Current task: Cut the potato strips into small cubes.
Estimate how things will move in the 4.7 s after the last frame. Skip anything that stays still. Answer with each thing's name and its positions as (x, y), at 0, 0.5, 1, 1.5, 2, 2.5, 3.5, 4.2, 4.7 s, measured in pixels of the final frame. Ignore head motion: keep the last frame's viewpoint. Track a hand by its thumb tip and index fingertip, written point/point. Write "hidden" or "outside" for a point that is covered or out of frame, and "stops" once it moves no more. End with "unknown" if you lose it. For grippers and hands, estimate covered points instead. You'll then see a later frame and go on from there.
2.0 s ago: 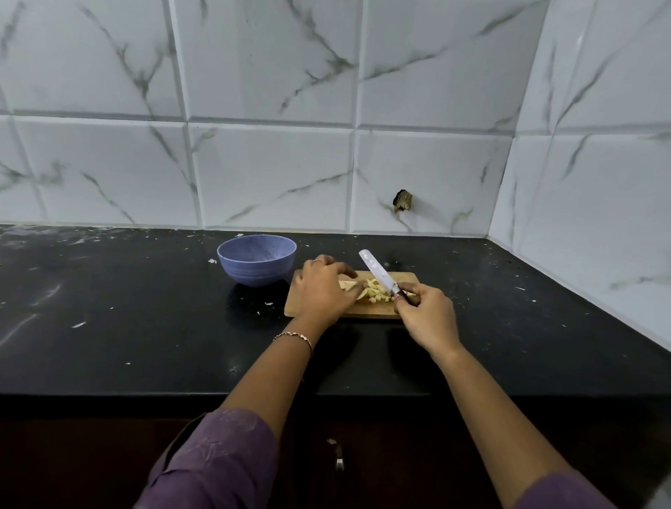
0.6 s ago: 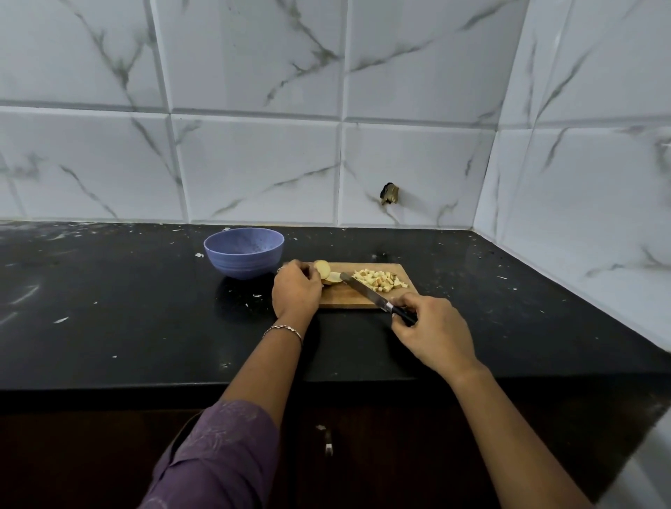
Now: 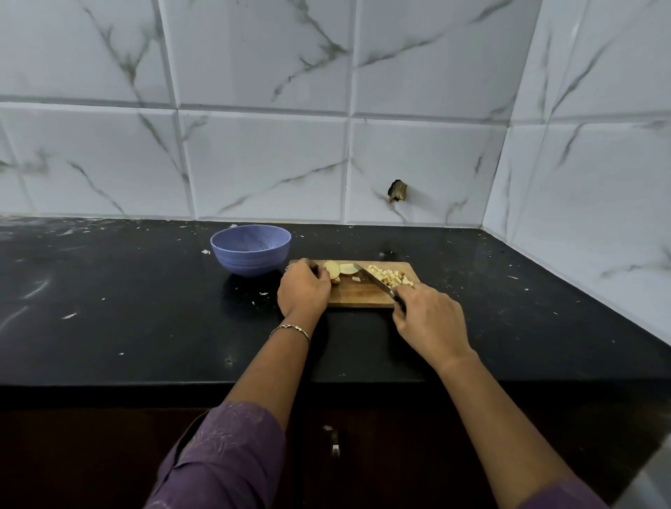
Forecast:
black-handled kitchen knife: (385, 289) (379, 296) (389, 293) (386, 281) (388, 260) (392, 255) (391, 267) (394, 271) (395, 271)
oval potato slice: (348, 269) (350, 267) (356, 263) (356, 263) (356, 263) (360, 263) (366, 246) (378, 254) (383, 257)
bunch of potato slices: (331, 271) (322, 269) (334, 275) (328, 275) hidden hidden (330, 253) stops
left hand: (319, 264)/(313, 268) (309, 262)/(303, 266) (323, 266)/(318, 259) (320, 278)/(320, 276) (342, 268)/(342, 262) (349, 259)/(350, 252) (364, 234)/(369, 237) (375, 239)/(376, 245) (378, 240)/(380, 247)
right hand: (395, 299)/(392, 291) (394, 310)/(389, 297) (404, 304)/(398, 296) (403, 298)/(401, 289) (398, 273)/(398, 269) (397, 273)/(403, 264) (402, 283)/(405, 272) (412, 283)/(402, 267) (408, 281)/(399, 265)

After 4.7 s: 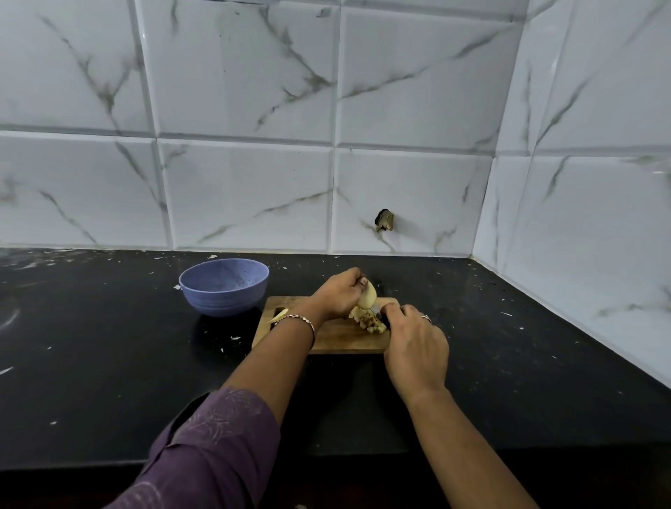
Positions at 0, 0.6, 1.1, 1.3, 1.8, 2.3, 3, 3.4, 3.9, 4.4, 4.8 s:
black-handled kitchen knife: (380, 313) (372, 306) (374, 310) (376, 311) (379, 310) (370, 309) (375, 311) (367, 308) (363, 331) (362, 318) (354, 316)
oval potato slice: (367, 295) (353, 285) (355, 288) (364, 289) (367, 285) (351, 276) (369, 289) (330, 284) (336, 319) (332, 325) (332, 325)
left hand: (362, 276)/(364, 283) (346, 268)/(344, 277) (345, 272)/(344, 278) (355, 273)/(357, 283) (360, 266)/(357, 275) (342, 257)/(344, 264) (361, 269)/(360, 281) (323, 268)/(320, 272) (333, 300)/(322, 301) (318, 303)/(309, 295) (309, 320)/(311, 315)
right hand: (394, 323)/(384, 305) (395, 324)/(384, 304) (398, 325)/(384, 310) (399, 319)/(385, 305) (402, 322)/(389, 309) (396, 322)/(384, 304) (399, 327)/(386, 313) (382, 329)/(378, 304) (376, 343)/(366, 316) (381, 334)/(372, 308) (373, 333)/(367, 306)

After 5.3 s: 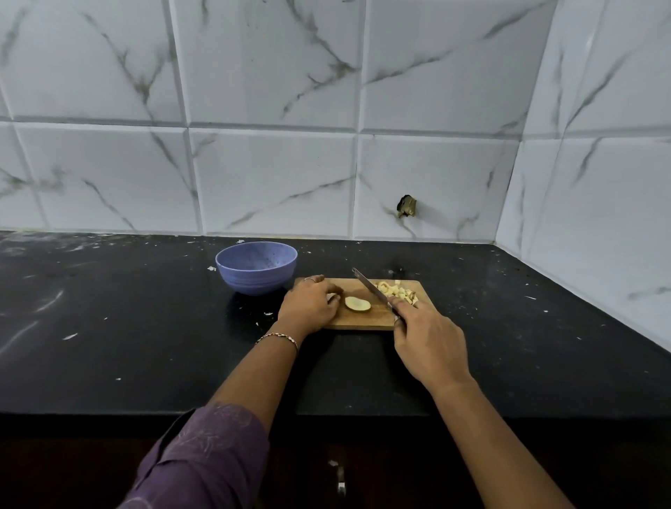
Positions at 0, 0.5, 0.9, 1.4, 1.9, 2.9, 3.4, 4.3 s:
black-handled kitchen knife: (380, 295) (376, 290) (376, 305) (372, 310) (365, 308) (356, 308) (364, 305) (357, 302)
left hand: (336, 295)/(342, 287) (357, 305)/(347, 293) (359, 318)/(348, 305) (362, 320)/(351, 307) (363, 323)/(350, 310) (358, 318)/(350, 311) (361, 324)/(351, 306) (359, 319)/(351, 303)
right hand: (397, 310)/(392, 285) (394, 311)/(389, 279) (388, 324)/(382, 292) (386, 333)/(378, 313) (378, 327)/(367, 309) (371, 327)/(356, 306) (376, 324)/(369, 296) (373, 319)/(363, 290)

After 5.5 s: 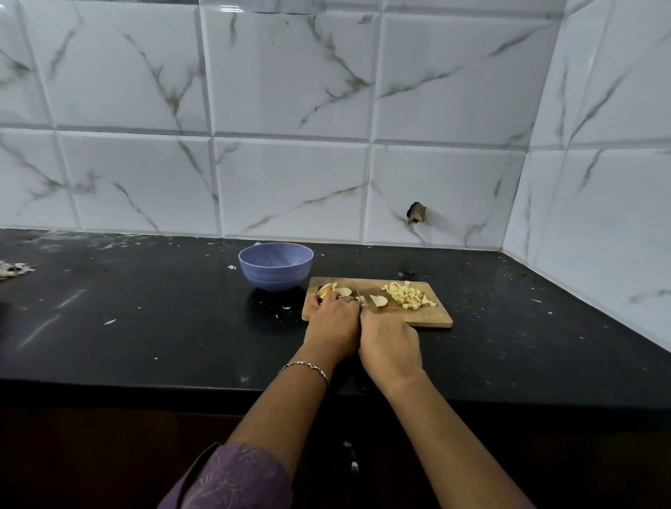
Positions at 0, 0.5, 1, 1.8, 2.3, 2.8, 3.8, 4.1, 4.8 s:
black-handled kitchen knife: (361, 302) (366, 306) (377, 302) (373, 296) (394, 289) (395, 287) (399, 300) (395, 303) (391, 299)
left hand: (359, 315)/(357, 309) (361, 309)/(357, 313) (362, 310)/(358, 306) (362, 307)/(356, 309) (381, 299)/(375, 290) (378, 293)/(366, 296) (379, 300)/(376, 301) (379, 307)/(377, 309) (380, 309)/(370, 308)
right hand: (370, 320)/(362, 311) (373, 324)/(365, 305) (388, 319)/(383, 296) (384, 313)/(378, 285) (402, 304)/(400, 281) (404, 303)/(402, 280) (408, 312)/(403, 292) (406, 317)/(400, 294) (402, 315)/(397, 290)

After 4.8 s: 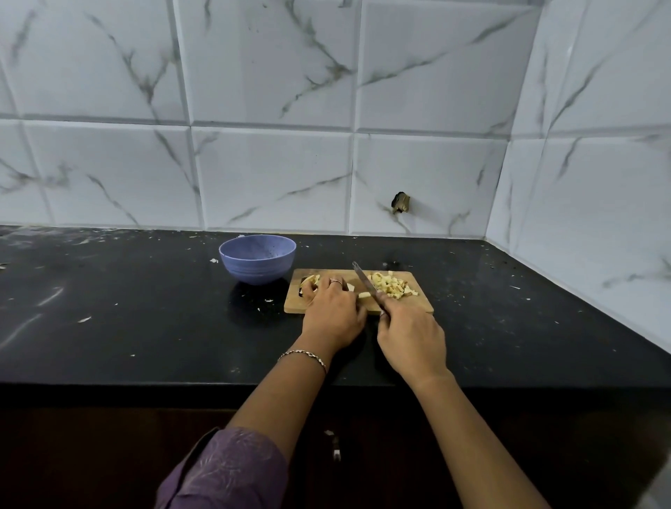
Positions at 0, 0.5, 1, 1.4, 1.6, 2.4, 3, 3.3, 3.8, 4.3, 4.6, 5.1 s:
left hand: (362, 300)/(353, 299) (365, 300)/(357, 302) (367, 300)/(361, 295) (369, 301)/(364, 292) (374, 297)/(373, 288) (364, 288)/(378, 269) (368, 285)/(372, 261) (360, 278)/(372, 247) (352, 282)/(345, 277) (358, 285)/(351, 284) (356, 280)/(358, 282) (358, 289)/(355, 292)
right hand: (383, 305)/(378, 280) (382, 311)/(373, 287) (381, 306)/(377, 283) (389, 306)/(378, 284) (389, 301)/(384, 275) (401, 303)/(388, 275) (400, 300)/(388, 270) (401, 300)/(388, 272) (387, 304)/(382, 287) (392, 301)/(389, 277) (391, 296)/(391, 273) (387, 301)/(384, 279)

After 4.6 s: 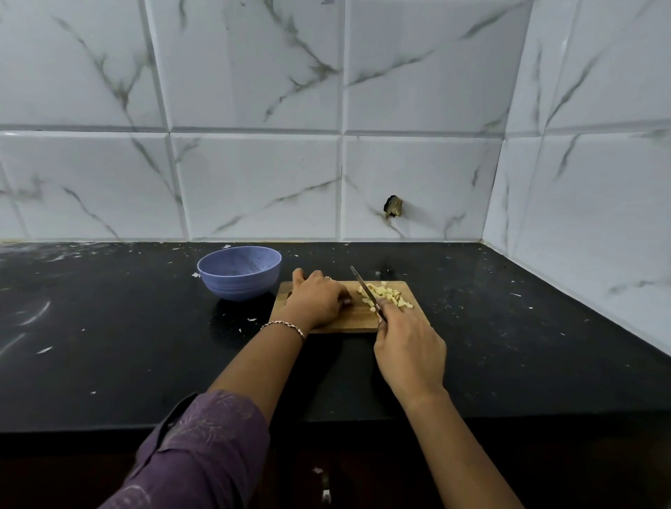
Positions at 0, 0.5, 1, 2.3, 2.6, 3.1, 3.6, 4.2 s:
black-handled kitchen knife: (371, 296) (368, 305) (365, 316) (358, 316) (359, 313) (361, 315) (356, 312) (365, 304)
left hand: (347, 294)/(349, 295) (348, 304)/(346, 307) (342, 314)/(344, 314) (349, 324)/(341, 322) (354, 325)/(346, 321) (354, 325)/(348, 318) (313, 300)/(314, 280) (346, 299)/(338, 298)
right hand: (383, 312)/(383, 286) (379, 319)/(375, 294) (381, 333)/(370, 310) (376, 335)/(363, 317) (373, 329)/(364, 308) (379, 334)/(367, 318) (371, 328)/(363, 308) (378, 320)/(372, 295)

